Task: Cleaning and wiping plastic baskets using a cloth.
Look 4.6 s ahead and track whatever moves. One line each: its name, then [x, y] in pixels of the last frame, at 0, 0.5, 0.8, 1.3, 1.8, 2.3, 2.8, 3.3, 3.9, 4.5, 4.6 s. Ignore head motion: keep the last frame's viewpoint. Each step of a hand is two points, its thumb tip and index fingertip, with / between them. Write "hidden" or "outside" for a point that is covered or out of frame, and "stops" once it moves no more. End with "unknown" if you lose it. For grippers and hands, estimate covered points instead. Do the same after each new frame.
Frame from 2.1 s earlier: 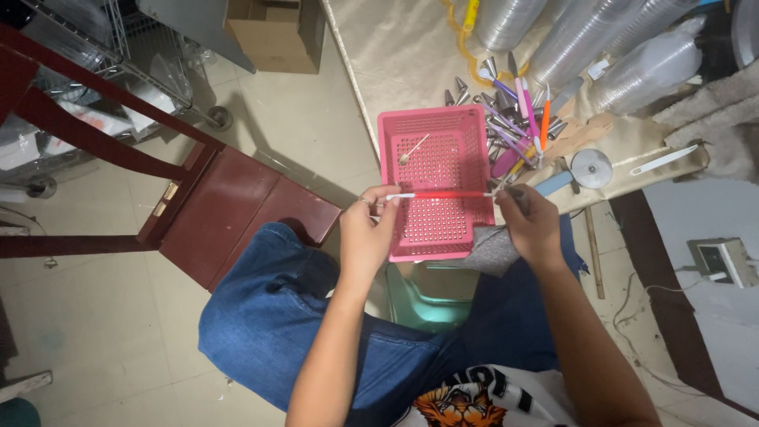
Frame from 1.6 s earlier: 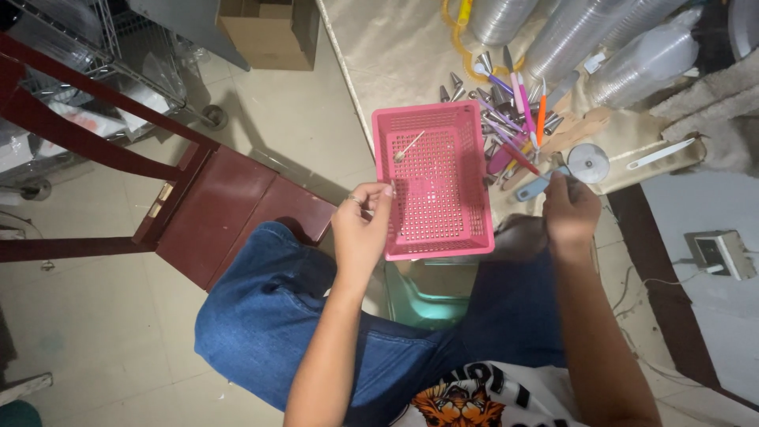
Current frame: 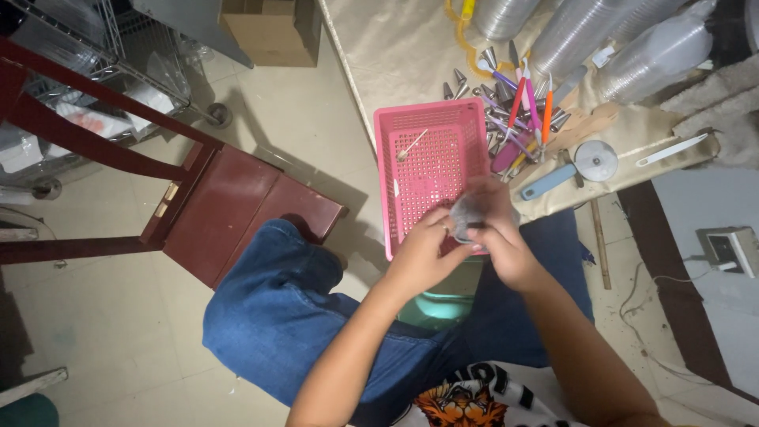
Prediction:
gray cloth: [477, 218] [522, 220] [505, 214] [557, 228] [554, 226] [580, 293] [543, 302] [531, 303] stops
left hand: [475, 247]/[468, 225] [481, 224]/[468, 225] [508, 227]/[506, 210] [401, 162]/[401, 141] [384, 149]/[384, 143] [388, 172]/[375, 156] [390, 169]/[379, 148] [379, 162]/[366, 140] [374, 165]/[366, 147] stops
right hand: [475, 233]/[473, 185] [538, 202]/[569, 161] [504, 223]/[500, 202] [583, 205]/[559, 189] [567, 207]/[508, 186] [622, 268]/[558, 269] [540, 282]/[541, 285] [537, 277]/[543, 302] [534, 276]/[541, 299] stops

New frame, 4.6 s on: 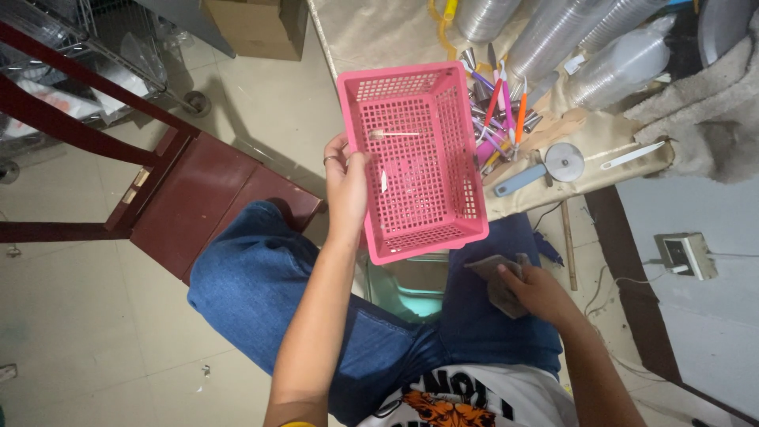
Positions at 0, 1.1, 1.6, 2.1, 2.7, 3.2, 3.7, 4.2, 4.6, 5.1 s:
pink perforated plastic basket: [412, 163] [429, 160] [422, 160] [416, 161] [460, 183] [422, 153] [442, 170] [388, 145] [382, 140] [374, 136]
gray cloth: [499, 282] [479, 172] [479, 165] [465, 195] [436, 142] [425, 182] [427, 164] [408, 202] [417, 188] [410, 191]
small white swab stick: [394, 134] [412, 136] [406, 137] [400, 139] [399, 126] [398, 116] [463, 137] [411, 124] [405, 115] [393, 109]
left hand: [361, 154]/[352, 134] [378, 147]/[376, 139] [371, 147]/[373, 142] [371, 145]/[368, 137] [397, 156]/[390, 122] [350, 155]/[384, 158] [380, 171]/[386, 150] [332, 145]/[322, 120] [323, 148]/[313, 126] [318, 149]/[309, 125]
right hand: [502, 268]/[512, 289] [426, 192]/[417, 154] [416, 200]/[402, 189] [413, 236]/[403, 228] [442, 121]/[443, 111] [386, 214]/[371, 181] [359, 181]/[353, 129] [370, 274]/[372, 224] [385, 273]/[385, 237] [392, 267]/[387, 246]

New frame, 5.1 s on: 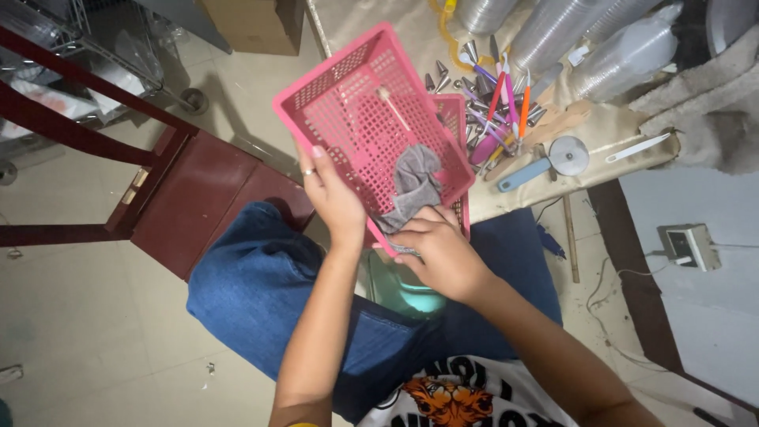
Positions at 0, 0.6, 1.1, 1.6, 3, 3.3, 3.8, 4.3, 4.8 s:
pink perforated plastic basket: [375, 138] [378, 139] [383, 141] [377, 141] [379, 142] [384, 146] [382, 143] [382, 138] [400, 148]
gray cloth: [413, 190] [418, 184] [419, 186] [418, 185] [421, 190] [506, 176] [662, 140] [491, 160] [493, 189]
small white swab stick: [394, 108] [398, 114] [402, 117] [396, 116] [400, 117] [413, 118] [404, 113] [412, 116] [445, 173]
left hand: [319, 150]/[309, 125] [322, 161]/[308, 137] [325, 163]/[311, 141] [320, 164]/[309, 139] [313, 163]/[314, 140] [319, 158]/[316, 133] [312, 157]/[308, 133] [313, 159]/[319, 132] [340, 178]/[327, 147]
right hand: [397, 267]/[391, 246] [392, 263]/[389, 223] [392, 262]/[383, 217] [390, 264]/[385, 221] [401, 271]/[393, 230] [581, 165]/[563, 155] [749, 189]/[709, 112] [476, 189]/[483, 176] [466, 184]/[466, 168]

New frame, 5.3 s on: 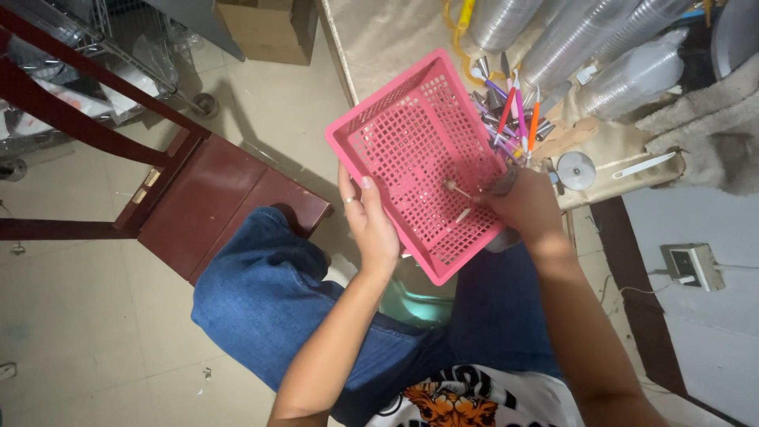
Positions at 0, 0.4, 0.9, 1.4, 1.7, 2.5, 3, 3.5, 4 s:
pink perforated plastic basket: [422, 166] [417, 163] [417, 161] [409, 146] [405, 167] [409, 146] [414, 164] [417, 180] [411, 184]
gray cloth: [503, 196] [500, 215] [527, 246] [536, 170] [524, 172] [614, 197] [474, 212] [466, 229] [466, 235]
small white swab stick: [460, 191] [455, 195] [465, 192] [469, 171] [464, 180] [358, 167] stops
left hand: [364, 178]/[349, 153] [355, 169]/[346, 141] [349, 166]/[344, 142] [337, 173]/[329, 146] [330, 174]/[335, 155] [340, 166]/[357, 151] [371, 183]/[359, 155] [375, 184]/[367, 157] [369, 182]/[367, 163]
right hand: [476, 198]/[491, 166] [479, 214]/[478, 207] [509, 207]/[526, 220] [529, 191]/[521, 160] [530, 183]/[512, 172] [692, 173]/[664, 155] [495, 276]/[469, 216] [505, 242]/[456, 228] [504, 245]/[466, 232]

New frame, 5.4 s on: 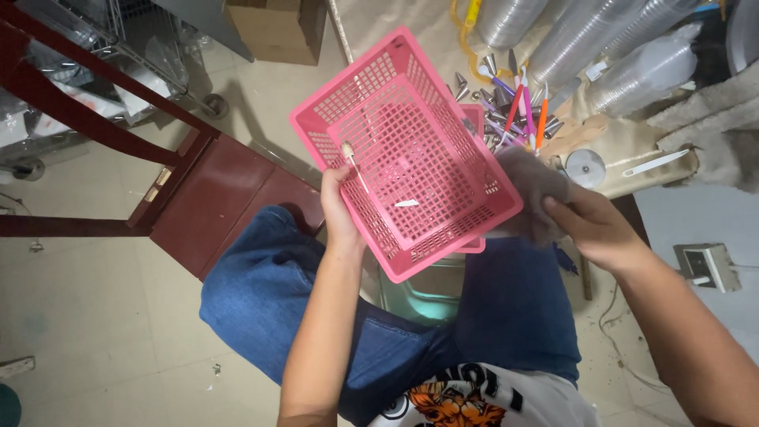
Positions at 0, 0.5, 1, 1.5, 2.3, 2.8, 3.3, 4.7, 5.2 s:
pink perforated plastic basket: [406, 155] [424, 172] [430, 175] [399, 182] [431, 221] [430, 228] [425, 217] [416, 200] [417, 197]
gray cloth: [531, 193] [521, 202] [514, 177] [487, 195] [501, 124] [485, 135] [483, 152] [477, 144] [490, 166]
small white swab stick: [355, 166] [373, 166] [380, 171] [355, 176] [389, 182] [385, 192] [380, 185] [367, 181] [372, 176]
left hand: [344, 169]/[360, 146] [366, 173]/[383, 160] [376, 187]/[389, 161] [343, 183]/[356, 163] [381, 201]/[391, 178] [379, 208]/[391, 180] [376, 202]/[385, 175] [361, 195]/[371, 180] [361, 196]/[375, 174]
right hand: [548, 205]/[530, 201] [520, 210]/[512, 179] [512, 169]/[505, 175] [480, 197]/[469, 179] [506, 119]/[508, 108] [497, 130]/[488, 144] [487, 165]/[481, 145] [486, 146]/[485, 156] [491, 158]/[481, 162]

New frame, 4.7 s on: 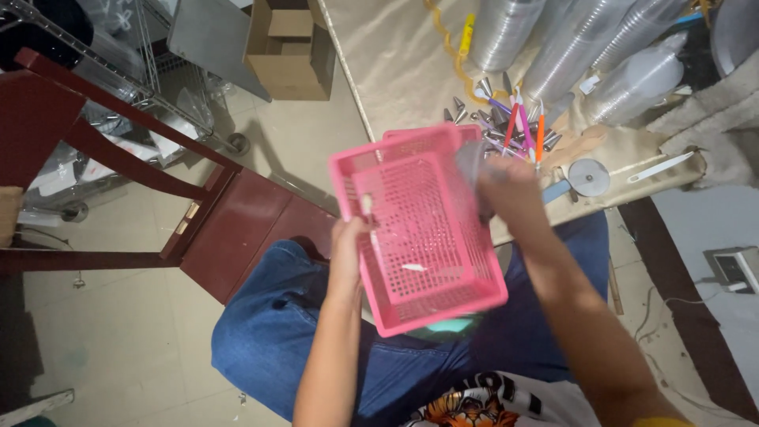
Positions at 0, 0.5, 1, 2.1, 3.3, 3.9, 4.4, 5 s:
pink perforated plastic basket: [417, 229] [417, 226] [413, 214] [428, 221] [381, 193] [407, 209] [407, 200] [413, 206]
gray cloth: [473, 172] [485, 194] [474, 165] [422, 164] [418, 208] [450, 163] [550, 183] [504, 202]
small white swab stick: [369, 213] [373, 209] [366, 213] hidden [350, 202] [366, 201] [369, 190] [383, 203]
left hand: [363, 227]/[373, 212] [363, 229]/[376, 207] [353, 221]/[366, 211] [383, 232]/[376, 205] [339, 227]/[329, 201] [354, 226]/[355, 207] [357, 222]/[359, 200] [368, 206]/[371, 192]
right hand: [482, 173]/[482, 182] [484, 186]/[476, 190] [475, 175]/[465, 178] [396, 198]/[404, 164] [402, 255]/[423, 223] [465, 188]/[488, 145] [590, 180]/[548, 174] [444, 217]/[443, 197]

